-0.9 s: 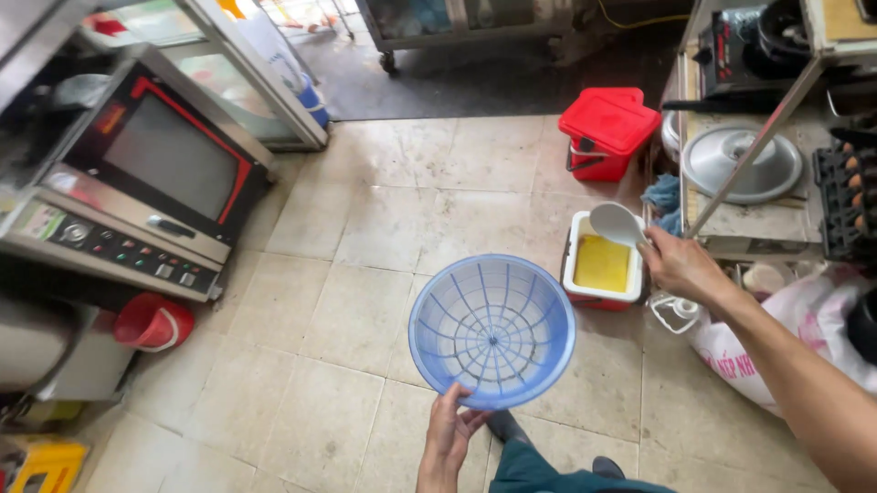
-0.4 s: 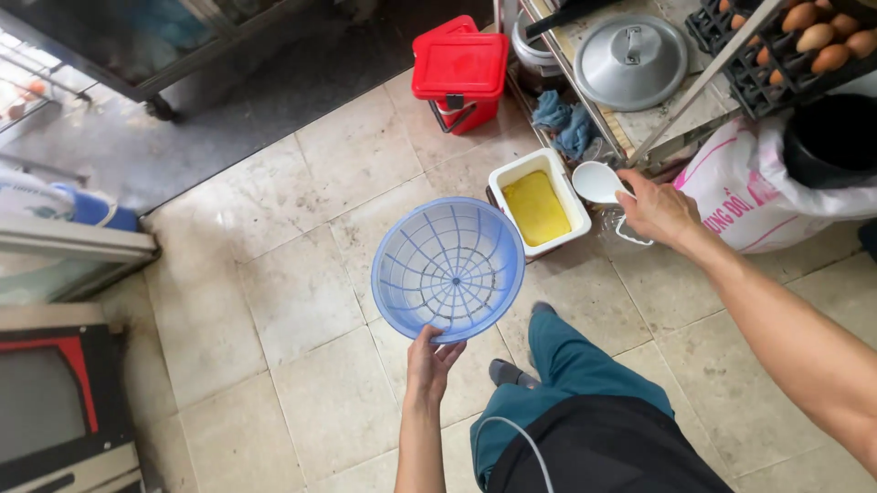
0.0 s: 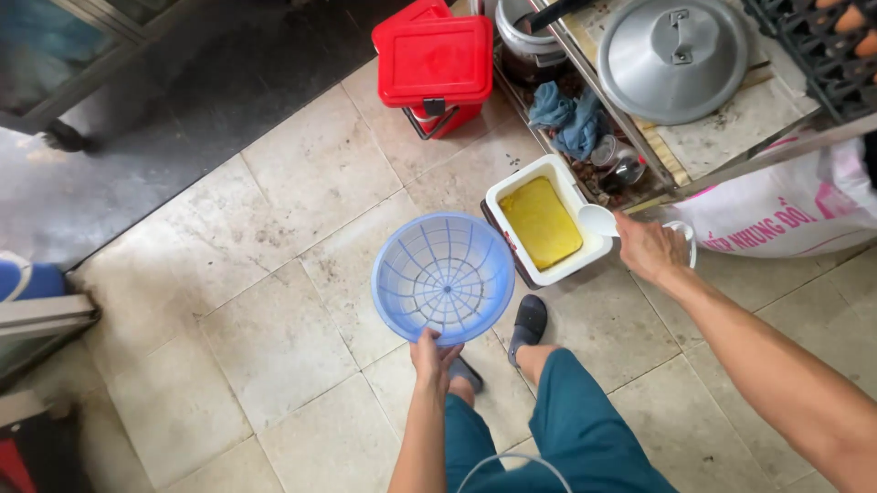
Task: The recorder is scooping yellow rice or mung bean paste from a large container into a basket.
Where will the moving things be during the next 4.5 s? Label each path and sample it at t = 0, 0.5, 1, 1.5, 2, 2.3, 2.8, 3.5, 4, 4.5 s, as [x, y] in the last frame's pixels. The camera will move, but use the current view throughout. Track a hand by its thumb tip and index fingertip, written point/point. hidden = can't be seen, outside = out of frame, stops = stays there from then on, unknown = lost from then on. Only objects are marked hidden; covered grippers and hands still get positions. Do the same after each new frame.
blue plastic basket: [444, 279] [449, 229] [436, 214] [436, 214] [436, 214] [436, 214] [436, 214] [436, 214] [443, 209] [428, 226]
white plastic rice paddle: [602, 223] [553, 185] [525, 191] [543, 235] [541, 178] [532, 189] [547, 216] [586, 223] [639, 243] hidden
open red and white cooler with yellow paste: [547, 220] [547, 220] [531, 212] [531, 217] [532, 215] [530, 213] [527, 212] [547, 221] [586, 204] hidden
left hand: [437, 333]/[431, 326] [440, 260]/[428, 261] [499, 192]/[478, 183] [493, 191]/[477, 184] [497, 195]/[479, 184] [495, 191]/[478, 182] [494, 189]/[476, 180] [476, 175]/[469, 167] [406, 196]/[400, 182] [397, 201]/[389, 193]
right hand: [620, 233]/[616, 221] [563, 188]/[563, 182] [534, 189]/[532, 187] [561, 241]/[551, 237] [551, 181]/[554, 182] [540, 192]/[540, 192] [565, 227]/[561, 219] [581, 239]/[595, 234] [613, 252]/[616, 256] unknown

